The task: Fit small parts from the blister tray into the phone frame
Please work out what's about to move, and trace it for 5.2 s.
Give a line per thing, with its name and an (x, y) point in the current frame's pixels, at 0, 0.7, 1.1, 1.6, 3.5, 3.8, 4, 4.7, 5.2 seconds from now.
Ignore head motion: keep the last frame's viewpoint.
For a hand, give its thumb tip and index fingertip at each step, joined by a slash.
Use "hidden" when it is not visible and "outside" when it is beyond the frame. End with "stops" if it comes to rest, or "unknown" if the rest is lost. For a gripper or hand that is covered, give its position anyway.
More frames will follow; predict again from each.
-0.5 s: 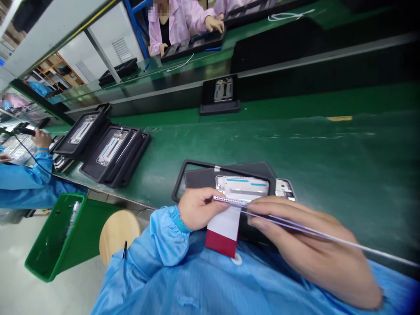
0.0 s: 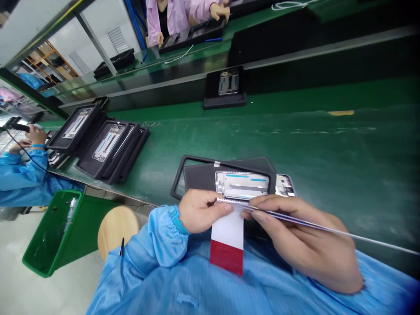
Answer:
white and red sticker sheet: (228, 236) (218, 227) (169, 172) (168, 166) stops
blue tweezers: (312, 227) (301, 195) (247, 174) (247, 183) hidden (395, 201) (275, 219) (278, 196) (292, 183)
black rectangular tray rim: (222, 196) (222, 196) (222, 196) (222, 196) (249, 193) (235, 190) (235, 190) (235, 190) (239, 196)
left hand: (236, 208)/(233, 209) (220, 196)/(217, 199) (164, 161)/(162, 161) (162, 158)/(157, 153) (224, 164)/(228, 160) (261, 189)/(264, 181) (262, 194)/(261, 189) (248, 187)/(242, 177) (235, 195)/(242, 173)
right hand: (254, 209)/(253, 207) (252, 187)/(251, 196) (224, 176)/(228, 184) (224, 183)/(227, 190) unknown

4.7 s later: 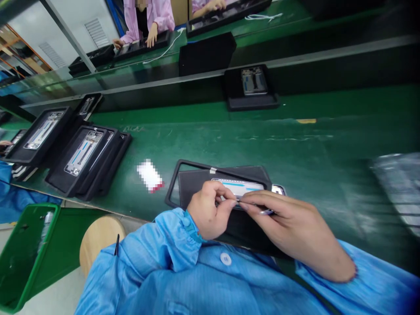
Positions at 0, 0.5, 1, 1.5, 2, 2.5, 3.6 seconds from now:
blue tweezers: (257, 208) (268, 190) (267, 190) (238, 189) (237, 204) (246, 206) (278, 190)
black rectangular tray rim: (218, 201) (222, 204) (227, 198) stops
left hand: (230, 199)/(224, 189) (219, 204)/(224, 182) (206, 200)/(221, 184) stops
right hand: (249, 203)/(239, 203) (265, 189)/(255, 185) (271, 188)/(263, 188) (244, 187)/(239, 187) (241, 194)/(239, 192) (250, 200)/(238, 193) (249, 186)/(249, 194)

